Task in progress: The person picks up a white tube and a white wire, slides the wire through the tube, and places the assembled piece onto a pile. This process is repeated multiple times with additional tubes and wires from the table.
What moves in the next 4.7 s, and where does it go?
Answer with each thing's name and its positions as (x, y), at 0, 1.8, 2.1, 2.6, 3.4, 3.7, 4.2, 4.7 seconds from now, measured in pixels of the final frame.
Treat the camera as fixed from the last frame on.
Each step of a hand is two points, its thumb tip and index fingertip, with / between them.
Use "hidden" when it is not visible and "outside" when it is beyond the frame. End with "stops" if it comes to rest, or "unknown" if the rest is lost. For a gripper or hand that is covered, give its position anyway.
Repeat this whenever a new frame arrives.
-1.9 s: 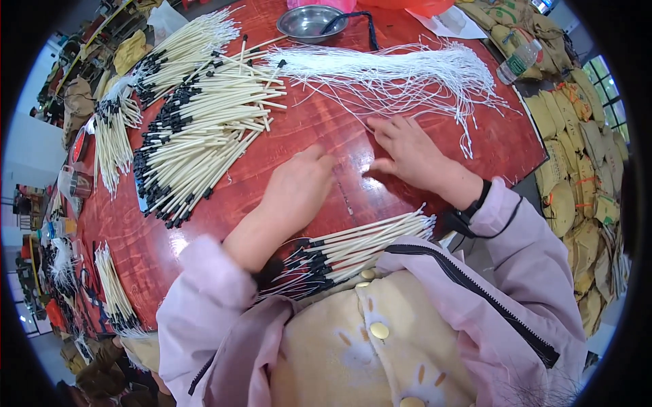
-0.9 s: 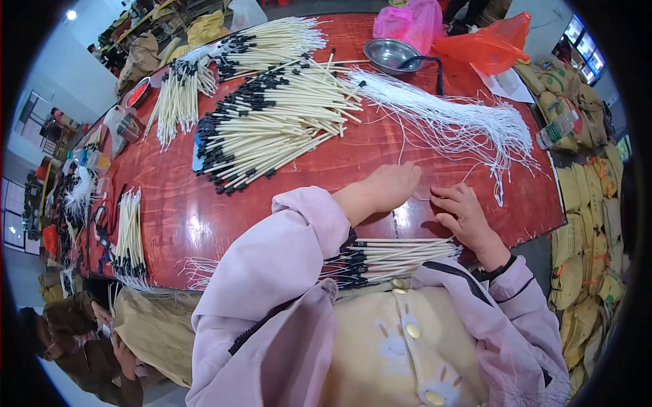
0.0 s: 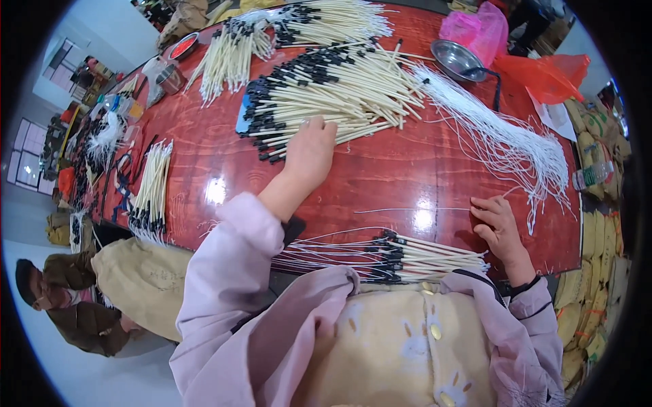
white tube with black tip: (314, 135) (291, 211) (289, 211) (296, 204) (380, 190) (372, 200) (424, 244) (428, 249)
thin white wire: (453, 209) (449, 207) (448, 207) (448, 207) (433, 201) (418, 205) (372, 226) (388, 237)
left hand: (333, 142)/(328, 137) (341, 208)/(341, 204) (339, 204)/(340, 201) (349, 203)/(350, 198) (347, 173)/(335, 165) (323, 177)/(316, 177) (208, 229)/(201, 226) (414, 199)/(414, 187)

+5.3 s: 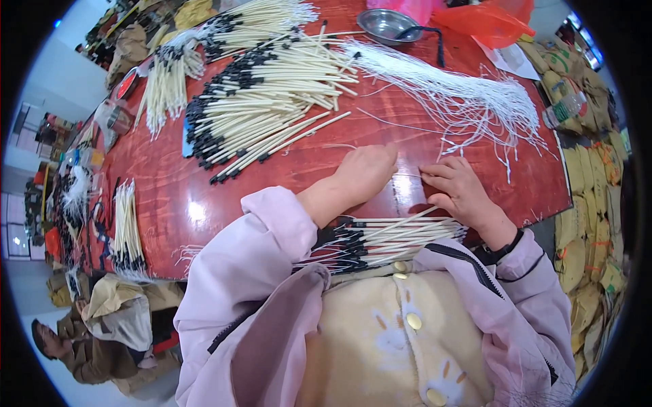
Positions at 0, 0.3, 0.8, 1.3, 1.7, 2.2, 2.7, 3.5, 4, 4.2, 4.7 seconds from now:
white tube with black tip: (307, 133) (307, 133) (307, 133) (314, 145) (245, 221) (248, 223) (252, 224) (306, 195) (331, 191) (324, 190) (333, 184)
thin white wire: (418, 175) (407, 178) (405, 180) (406, 179) (405, 177) (405, 177) (404, 177) (388, 176) (379, 179) (365, 180) (353, 183)
left hand: (387, 168)/(384, 160) (322, 180)/(314, 185) (315, 162)/(304, 151) (332, 144)/(333, 137) (259, 214)/(257, 211) unknown
right hand: (428, 205)/(426, 177) (430, 205)/(426, 176) (427, 205)/(422, 173) (424, 201)/(420, 172) (424, 199)/(420, 172) (423, 202)/(419, 172) (424, 203)/(419, 172) (403, 224)/(397, 175) (387, 194)/(379, 165) (376, 183)/(374, 174) (386, 174)/(388, 172)

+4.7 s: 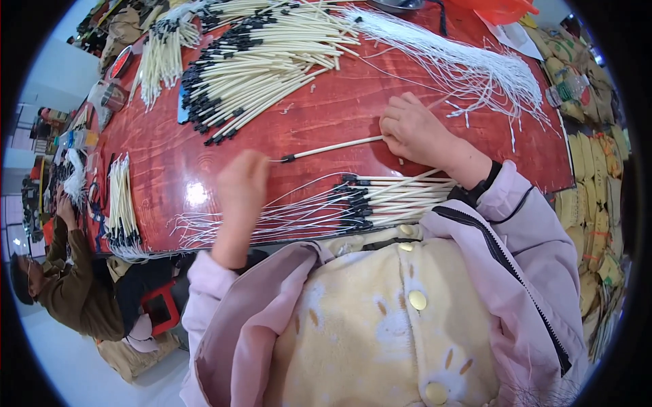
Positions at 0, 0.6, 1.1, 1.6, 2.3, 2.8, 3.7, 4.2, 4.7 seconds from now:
white tube with black tip: (335, 147) (409, 187) (409, 187) (409, 187) (409, 187) (409, 187) (409, 187) hidden hidden
white tube with black tip: hidden hidden hidden hidden (277, 109) (226, 194) (235, 186) (339, 137) (350, 145)
thin white wire: (357, 142) (350, 194) hidden hidden hidden hidden hidden hidden hidden
thin white wire: hidden hidden (403, 87) (412, 128) (407, 132) (405, 131) (406, 130) (389, 133) (373, 142)
left hand: (260, 159)/(257, 158) (186, 216)/(175, 207) (378, 92)/(379, 84) (312, 138)/(312, 134) (302, 93)/(301, 88) (250, 173)/(248, 170) (267, 164)/(264, 162) (373, 149)/(372, 139) (269, 158)/(264, 157)
right hand: (392, 135)/(394, 132) (457, 166)/(455, 145) (399, 119)/(408, 86) (429, 167)/(430, 123) (434, 160)/(434, 125) (434, 159)/(434, 124) (432, 162)/(435, 123) (402, 161)/(398, 112) (402, 140)/(400, 136)

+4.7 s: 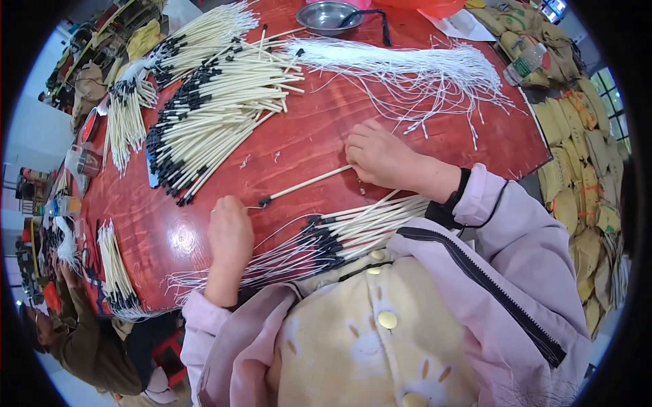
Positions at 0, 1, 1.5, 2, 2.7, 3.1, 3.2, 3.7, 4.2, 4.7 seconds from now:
white tube with black tip: (310, 182) (366, 210) (366, 210) (366, 210) (366, 210) hidden hidden hidden hidden hidden
white tube with black tip: hidden hidden hidden hidden hidden (239, 139) (238, 139) (200, 251) (214, 258) (217, 255)
thin white wire: hidden (376, 130) (387, 147) (385, 149) (376, 159) stops
left hand: (238, 209)/(233, 208) (349, 145)/(352, 131) (361, 154)/(362, 143) (357, 156)/(352, 149) (250, 198)/(235, 203) (263, 126)/(263, 119) (261, 125)/(261, 119) (218, 233)/(217, 230) (234, 243)/(232, 239) (239, 239)/(237, 239)
right hand: (360, 164)/(356, 162) (386, 177)/(388, 135) (401, 183)/(397, 146) (399, 181)/(396, 147) (405, 183)/(399, 144) (406, 193)/(401, 145) (405, 191)/(400, 145) (404, 185)/(401, 143) stops

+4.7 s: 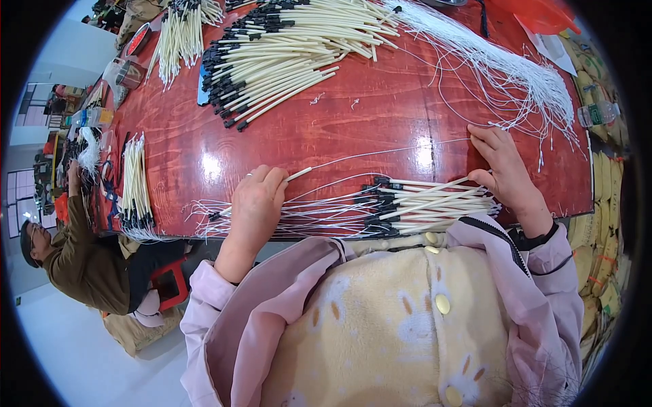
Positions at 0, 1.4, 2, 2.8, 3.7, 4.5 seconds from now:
white tube with black tip: (261, 193) (394, 144) (441, 186) (441, 186) hidden hidden
white tube with black tip: hidden hidden hidden hidden (286, 100) (263, 181)
thin white wire: (446, 141) (420, 142) (366, 199) hidden hidden hidden
thin white wire: hidden hidden (468, 127) (467, 133) (448, 128) (449, 125)
left hand: (287, 182)/(284, 180) (334, 150)/(330, 139) (223, 192)/(218, 172) (423, 116)/(418, 110) (310, 92)/(308, 83) (288, 171)/(286, 168)
right hand: (467, 179)/(476, 137) (431, 139)/(434, 137) (479, 175)/(479, 145) (472, 173)/(477, 135) (468, 159)/(474, 126) (465, 153)/(472, 124)

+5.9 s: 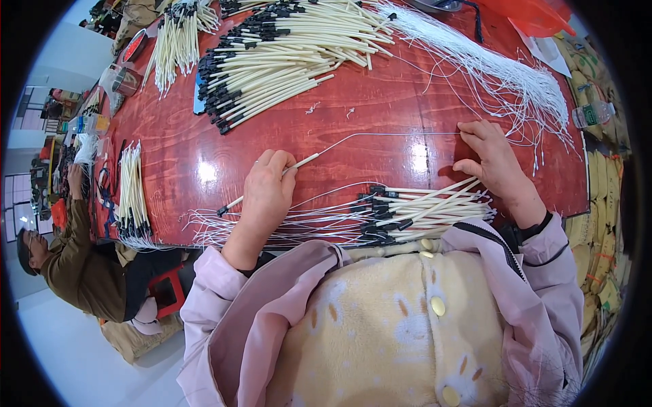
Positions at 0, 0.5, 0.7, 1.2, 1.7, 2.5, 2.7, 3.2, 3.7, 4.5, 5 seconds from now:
white tube with black tip: (268, 182) (269, 181) (270, 175) (371, 133) (371, 137) (426, 178) stops
white tube with black tip: hidden hidden hidden hidden hidden hidden hidden hidden hidden (282, 98) (274, 115)
thin white wire: (441, 133) (441, 133) (441, 133) (428, 131) (412, 137) (351, 197) hidden hidden hidden hidden hidden
thin white wire: hidden hidden hidden hidden hidden (469, 118) (462, 117) (468, 135) (467, 141) (446, 132) (447, 132)
right hand: (457, 169)/(465, 134) (459, 167)/(464, 134) (460, 165)/(464, 134) (434, 174)/(431, 123) (419, 145)/(419, 128) (475, 158)/(479, 127) (451, 156)/(464, 120) (461, 188)/(474, 143) (466, 184)/(473, 142) (462, 173)/(468, 125) (466, 169)/(471, 128)

